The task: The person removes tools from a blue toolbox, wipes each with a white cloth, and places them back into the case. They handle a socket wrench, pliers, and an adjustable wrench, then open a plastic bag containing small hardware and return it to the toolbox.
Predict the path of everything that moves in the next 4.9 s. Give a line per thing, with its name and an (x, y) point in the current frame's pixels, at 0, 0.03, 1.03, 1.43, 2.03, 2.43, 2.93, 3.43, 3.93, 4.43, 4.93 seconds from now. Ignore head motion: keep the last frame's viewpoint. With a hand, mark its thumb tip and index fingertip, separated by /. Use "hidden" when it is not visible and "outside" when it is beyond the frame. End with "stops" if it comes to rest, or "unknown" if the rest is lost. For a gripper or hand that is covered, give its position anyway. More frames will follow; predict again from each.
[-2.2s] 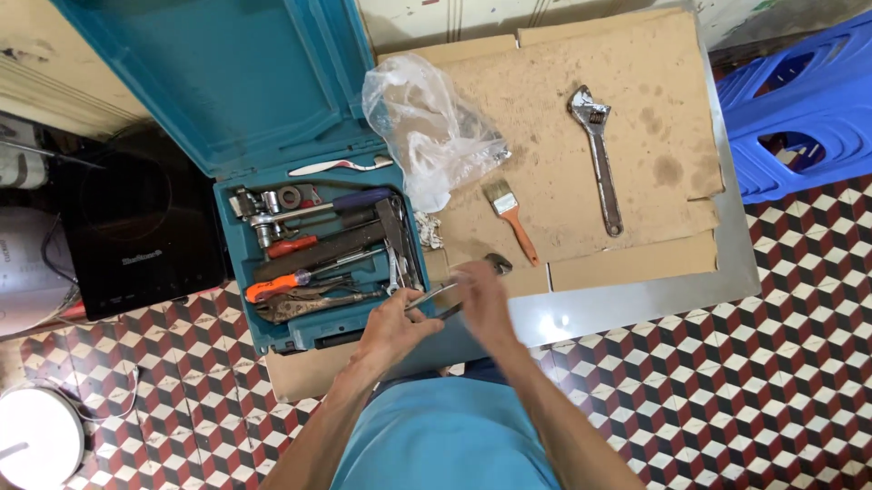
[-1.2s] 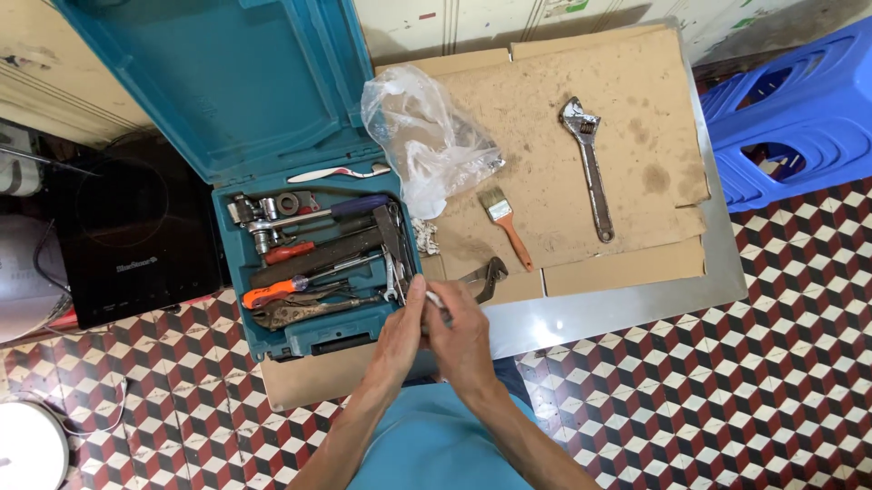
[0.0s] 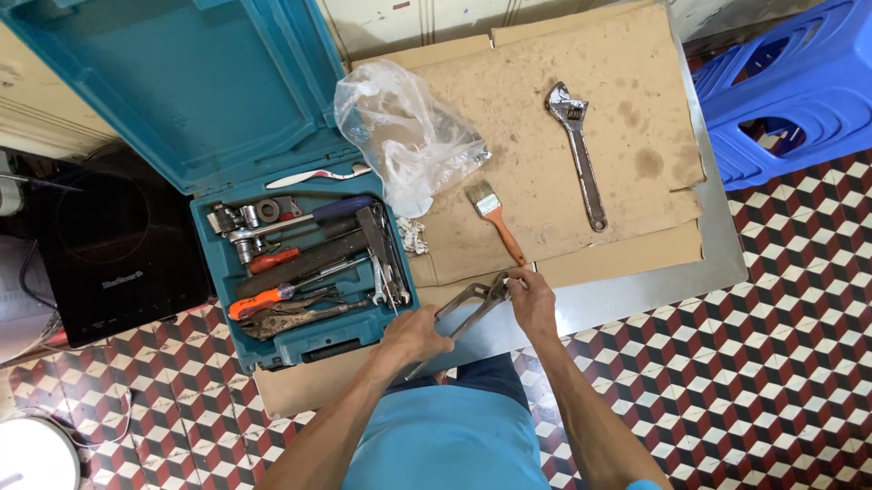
metal groove-joint pliers: (461, 316) (460, 317) (469, 305) (470, 310) (470, 313) (479, 305) (473, 306) (469, 309) (469, 310) (469, 322) (426, 340)
small white cloth: (511, 280) (511, 281) (513, 283) (514, 301) (530, 317) (510, 262) (505, 261) (502, 274) (511, 265) (507, 284) (484, 326)
left hand: (460, 349)/(443, 322) (461, 348)/(442, 326) (466, 339)/(451, 327) (474, 338)/(457, 337) (474, 339)/(459, 319) (474, 306)/(481, 331) (465, 296)/(487, 321) (462, 297)/(482, 317) (462, 297)/(483, 319) (463, 305)/(485, 327) (411, 384)/(396, 336)
right hand: (510, 283)/(509, 274) (509, 285)/(509, 274) (511, 286)/(511, 281) (510, 300)/(510, 297) (520, 314)/(512, 314) (504, 256)/(502, 258) (504, 259)/(502, 260) (502, 271)/(497, 271) (516, 267)/(512, 263) (510, 286)/(510, 283) (475, 314)/(466, 295)

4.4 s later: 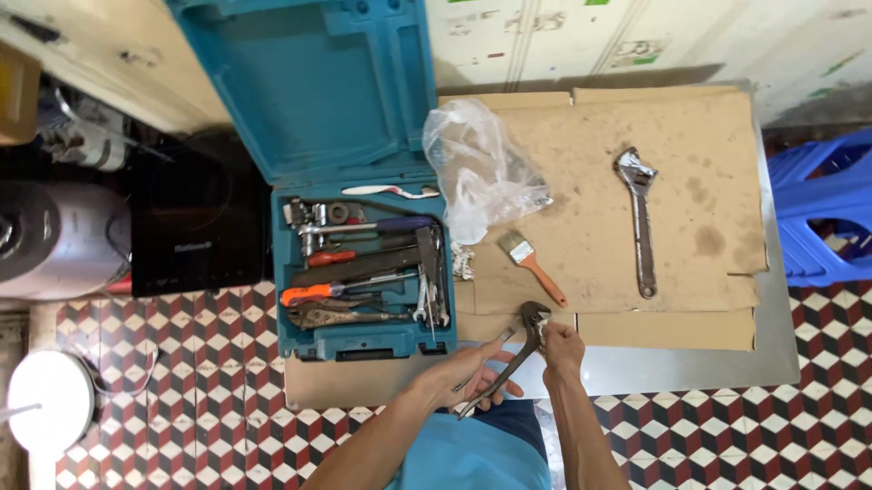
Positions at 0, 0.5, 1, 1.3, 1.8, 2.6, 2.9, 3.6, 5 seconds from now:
metal groove-joint pliers: (507, 355) (475, 355) (392, 342) (378, 317) (375, 311) stops
small white cloth: (542, 328) (517, 363) (438, 362) (422, 358) (407, 364) (400, 373) (395, 378) (415, 377) (501, 333)
left hand: (503, 337)/(519, 364) (441, 402)/(434, 353) (351, 362)/(348, 324) (343, 323)/(338, 298) (344, 327)/(335, 285) (328, 319)/(298, 276) (329, 315)/(306, 277) (337, 316)/(313, 276) (502, 328)/(499, 308)
right hand: (545, 331)/(546, 328) (511, 350)/(504, 329) (422, 340)/(433, 348) (404, 346)/(411, 346) (392, 352)/(397, 349) (404, 346)/(400, 306) (404, 351)/(393, 304) (417, 352)/(408, 309) (533, 305)/(509, 311)

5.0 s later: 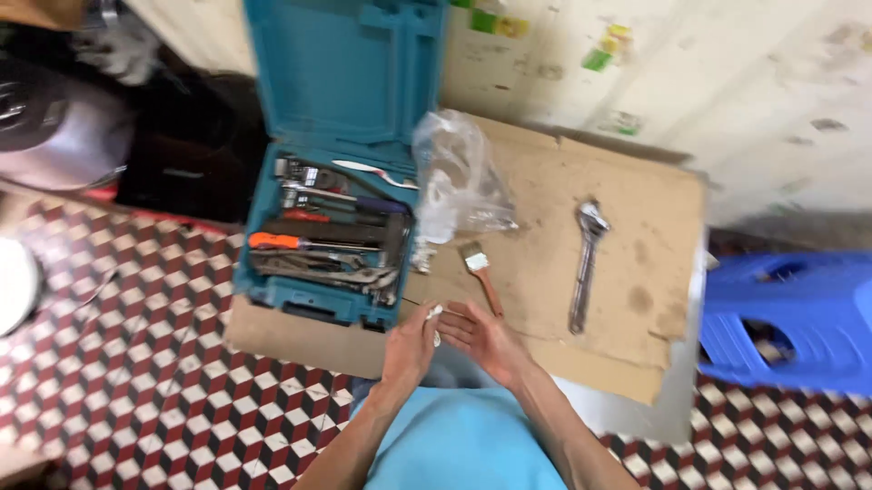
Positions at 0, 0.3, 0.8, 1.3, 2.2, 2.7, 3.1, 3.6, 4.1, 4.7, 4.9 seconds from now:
orange-handled paintbrush: (482, 275) (481, 271) (440, 316) (441, 314) (327, 208) stops
small white cloth: (435, 323) (389, 343) (358, 333) (309, 300) (277, 267) (282, 259) (367, 272) (417, 302) (439, 314) stops
left hand: (436, 319)/(440, 301) (390, 337)/(393, 327) (360, 332)/(362, 320) (308, 294)/(313, 288) (280, 271)/(285, 258) (284, 260)/(289, 250) (366, 272)/(370, 262) (422, 300)/(424, 293) (443, 310)/(445, 305) (439, 304)/(432, 299) (438, 310)/(431, 305)
right hand: (466, 300)/(447, 305) (488, 297)/(500, 292) (462, 311)/(466, 310) (447, 320)/(450, 318) (337, 207)/(335, 208) (352, 245)/(351, 230) (455, 293)/(453, 290) (515, 308)/(529, 283) (573, 301)/(596, 291) (579, 304)/(584, 304) (562, 303)/(583, 301)

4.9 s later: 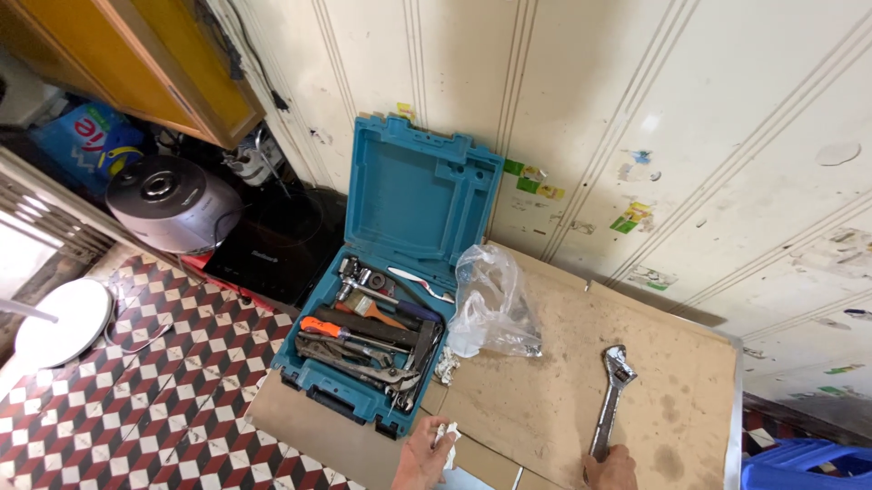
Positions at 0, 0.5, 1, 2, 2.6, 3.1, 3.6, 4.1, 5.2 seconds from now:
large adjustable wrench: (609, 406) (592, 424) (587, 427) (445, 404) (477, 391) (459, 393) (471, 400) (469, 396) (488, 381)
small white cloth: (448, 438) (439, 451) (441, 444) (404, 342) (421, 336) (419, 302) (425, 316) (417, 324) (491, 441)
left hand: (452, 431)/(446, 425) (444, 444)/(440, 439) (440, 433)/(446, 429) (404, 344)/(406, 337) (416, 330)/(421, 313) (414, 306)/(423, 298) (427, 318)/(434, 308) (422, 317)/(428, 318) (488, 417)/(488, 438)
right hand: (584, 454)/(608, 458) (561, 467)/(565, 470) (571, 467)/(569, 464) (439, 465)/(459, 479) (471, 462)/(492, 472) (456, 460)/(481, 478) (483, 459)/(498, 425) (463, 466)/(478, 468) (498, 445)/(495, 413)

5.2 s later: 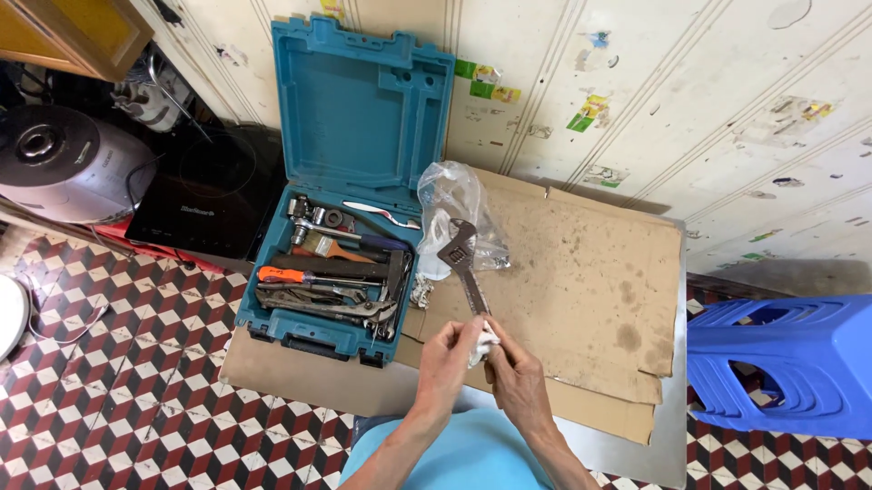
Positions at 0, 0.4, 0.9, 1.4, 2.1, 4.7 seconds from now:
large adjustable wrench: (471, 290) (514, 326) (520, 371) (510, 354) (601, 370) hidden
small white cloth: (484, 343) (519, 348) (547, 370) (552, 358) (658, 325) (752, 241)
left hand: (479, 321)/(480, 341) (509, 344)/(534, 354) (526, 359)/(530, 371) (496, 365)/(489, 377) (562, 395)/(562, 416) unknown
right hand: (490, 345)/(483, 317) (521, 354)/(512, 377) (545, 381)/(531, 374) (564, 374)/(564, 354) (660, 331)/(671, 326) (741, 255)/(761, 242)

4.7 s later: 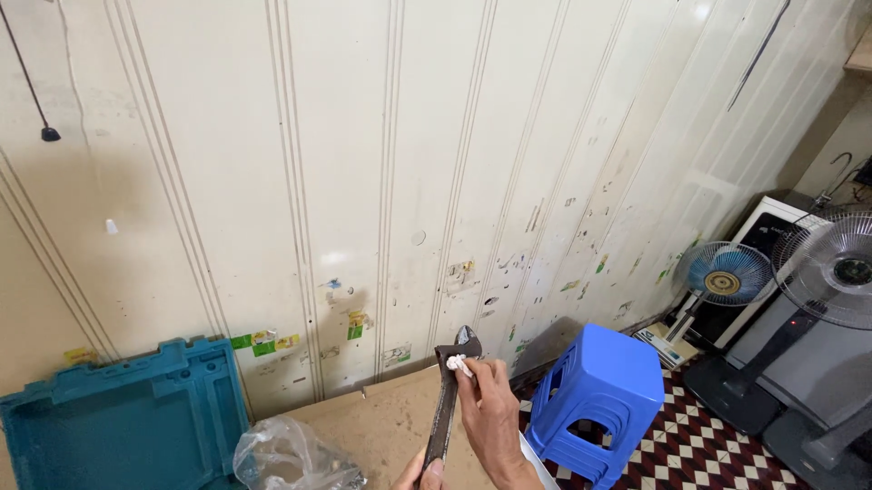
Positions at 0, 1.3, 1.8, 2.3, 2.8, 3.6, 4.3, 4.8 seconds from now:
large adjustable wrench: hidden hidden hidden hidden (441, 414) (419, 444) (376, 478) outside
small white cloth: (459, 365) (484, 358) (504, 344) (485, 383) (456, 400) (438, 375) (422, 409) (416, 435)
right hand: (460, 375)/(463, 363) (486, 364)/(486, 361) (504, 344)/(497, 355) (489, 382)/(483, 372) (460, 398)/(437, 399) (439, 393)/(439, 375) (429, 411)/(422, 409) (424, 441)/(422, 433)

